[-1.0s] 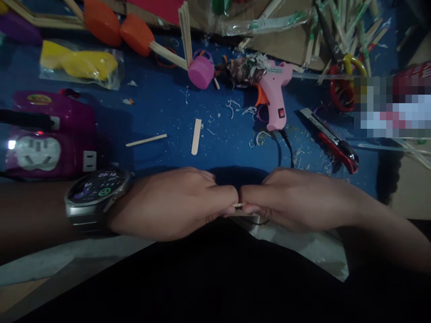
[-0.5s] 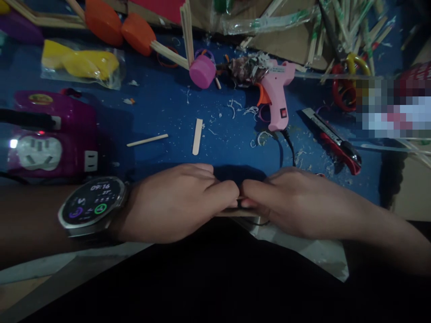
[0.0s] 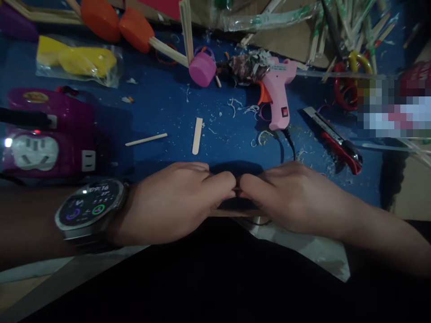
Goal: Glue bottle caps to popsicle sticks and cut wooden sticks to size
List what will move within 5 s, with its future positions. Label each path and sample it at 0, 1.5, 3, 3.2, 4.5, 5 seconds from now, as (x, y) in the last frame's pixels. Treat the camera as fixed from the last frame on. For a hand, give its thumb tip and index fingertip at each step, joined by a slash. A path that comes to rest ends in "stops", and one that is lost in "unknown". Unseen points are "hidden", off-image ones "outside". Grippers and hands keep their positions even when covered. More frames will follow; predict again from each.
thin wooden stick piece: (235, 189) (237, 180) (223, 149) (223, 146) (228, 159) (226, 157)
thin wooden stick piece: (240, 189) (246, 179) (248, 139) (258, 135) stops
red and yellow handled scissors: (346, 61) (346, 61) (346, 61) (346, 61) (344, 69) outside
left hand: (216, 187)/(214, 204) (218, 179)/(224, 190) (223, 147)/(221, 177) (225, 146)/(225, 171) (226, 161)/(227, 178) (226, 160)/(230, 175)
right hand: (254, 190)/(251, 200) (249, 178)/(250, 186) (253, 140)/(235, 132) (261, 135)/(246, 123) (333, 62)/(343, 41) outside

